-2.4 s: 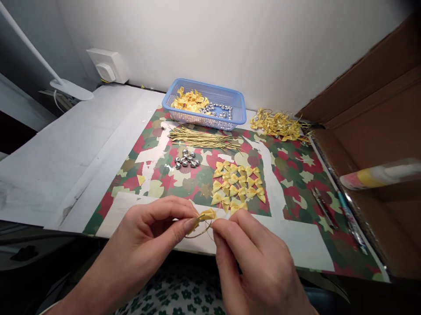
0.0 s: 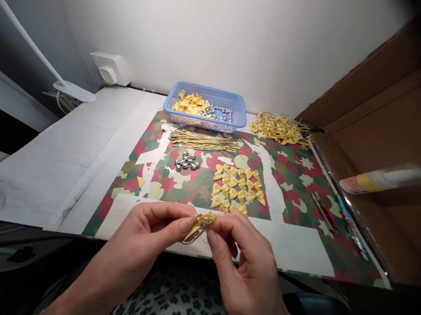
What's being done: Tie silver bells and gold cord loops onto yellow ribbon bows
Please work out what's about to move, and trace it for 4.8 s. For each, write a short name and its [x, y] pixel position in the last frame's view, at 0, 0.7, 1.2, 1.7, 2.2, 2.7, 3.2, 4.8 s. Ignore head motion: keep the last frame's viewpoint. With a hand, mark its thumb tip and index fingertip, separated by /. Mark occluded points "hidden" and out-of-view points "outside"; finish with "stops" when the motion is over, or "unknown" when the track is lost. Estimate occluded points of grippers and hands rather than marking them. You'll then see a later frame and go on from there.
yellow ribbon bow with silver bell and gold cord loop: [201, 222] [208, 223] [206, 225] [209, 221] [206, 219] [198, 203] [192, 214] [211, 263]
left hand: [199, 219]/[203, 223] [206, 226]/[211, 237] [203, 226]/[204, 238] [204, 227]/[207, 237] [200, 221]/[206, 233] [186, 207]/[196, 217] [186, 212]/[202, 220] [200, 259]/[199, 281]
right hand: [215, 229]/[207, 240] [216, 226]/[208, 236] [215, 227]/[206, 236] [207, 226]/[209, 231] [232, 217]/[223, 204] [211, 243]/[211, 261] [204, 202]/[195, 215] unknown

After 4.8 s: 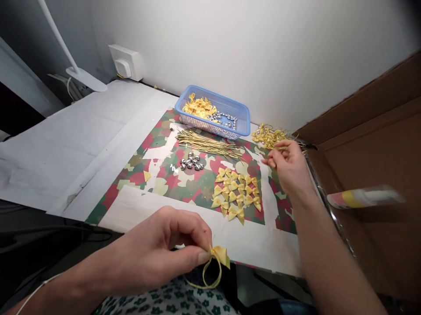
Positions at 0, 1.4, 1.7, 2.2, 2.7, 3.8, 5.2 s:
yellow ribbon bow with silver bell and gold cord loop: [216, 255] [212, 220] [210, 216] [212, 227] [208, 240] [208, 225] [207, 228]
left hand: [206, 252]/[207, 270] [203, 219]/[211, 237] [201, 219]/[210, 235] [201, 223]/[208, 240] [198, 236]/[201, 253] [197, 222]/[204, 239] [205, 226]/[204, 225]

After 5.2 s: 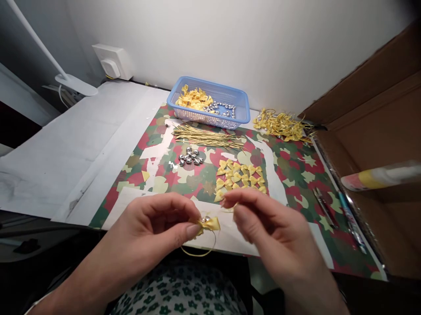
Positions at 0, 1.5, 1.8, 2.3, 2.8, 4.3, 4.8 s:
yellow ribbon bow with silver bell and gold cord loop: [206, 224] [207, 214] [208, 214] [208, 214] [207, 214] [213, 217] [214, 221]
left hand: [204, 222]/[202, 221] [201, 213]/[207, 217] [202, 213]/[208, 216] [201, 213]/[208, 216] [201, 213]/[208, 218] [203, 219]/[211, 225] [210, 218]/[213, 226]
right hand: [233, 206]/[223, 202] [227, 232]/[214, 239] [228, 233]/[214, 239] [229, 233]/[212, 240] [226, 231]/[210, 236] [224, 229]/[213, 228] [227, 225]/[218, 232]

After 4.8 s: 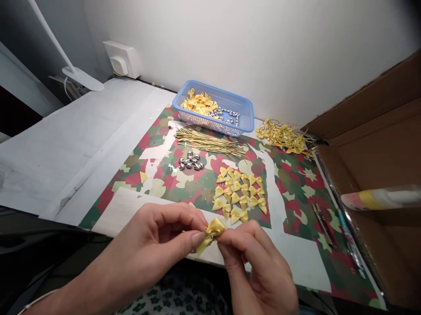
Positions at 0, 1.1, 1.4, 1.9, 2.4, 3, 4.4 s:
yellow ribbon bow with silver bell and gold cord loop: [212, 234] [212, 235] [213, 235] [213, 232] [210, 229] [208, 228] [205, 226]
left hand: [208, 230]/[211, 240] [208, 234]/[209, 246] [210, 234]/[213, 246] [209, 231]/[211, 243] [206, 226]/[213, 220] [209, 222]/[210, 222] [200, 216]/[208, 223]
right hand: [226, 239]/[216, 246] [220, 238]/[216, 254] [220, 237]/[216, 252] [219, 236]/[212, 247] [224, 230]/[219, 219] [224, 224]/[218, 218] [297, 158]/[306, 145]

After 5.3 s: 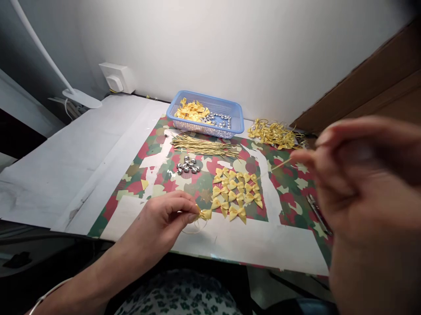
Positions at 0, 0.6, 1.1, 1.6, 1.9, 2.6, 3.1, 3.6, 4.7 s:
yellow ribbon bow with silver bell and gold cord loop: [203, 214] [191, 222] [205, 214] [207, 216] [205, 211] [207, 225] [207, 220] stops
sewing needle with yellow thread: hidden hidden hidden hidden hidden hidden [223, 211] [224, 222] [214, 224]
left hand: [196, 210]/[201, 221] [184, 215]/[189, 227] [183, 218]/[200, 222] [203, 217]/[207, 221] [199, 214]/[205, 215] [208, 225]/[206, 231] [206, 222]/[206, 210] [209, 219]/[206, 214] [210, 219]/[207, 213]

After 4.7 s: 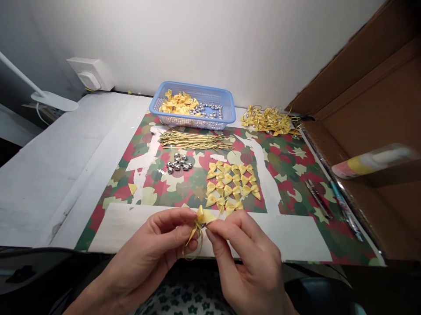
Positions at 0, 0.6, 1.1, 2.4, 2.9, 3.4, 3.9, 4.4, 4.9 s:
sewing needle with yellow thread: [206, 226] [205, 226] [206, 226] hidden hidden hidden hidden hidden [220, 227]
left hand: [199, 223]/[197, 215] [201, 223]/[199, 217] [199, 222]/[198, 216] [206, 223]/[205, 221] [201, 221]/[200, 215] [202, 222]/[200, 215] [203, 222]/[200, 217] [207, 221]/[206, 217] [206, 224]/[205, 222]
right hand: [219, 230]/[208, 232] [219, 230]/[208, 234] [218, 232]/[206, 238] [213, 224]/[204, 236] [217, 233]/[203, 233] [217, 232]/[202, 232] [215, 228]/[205, 236] [217, 221]/[207, 228] [223, 220]/[222, 236]

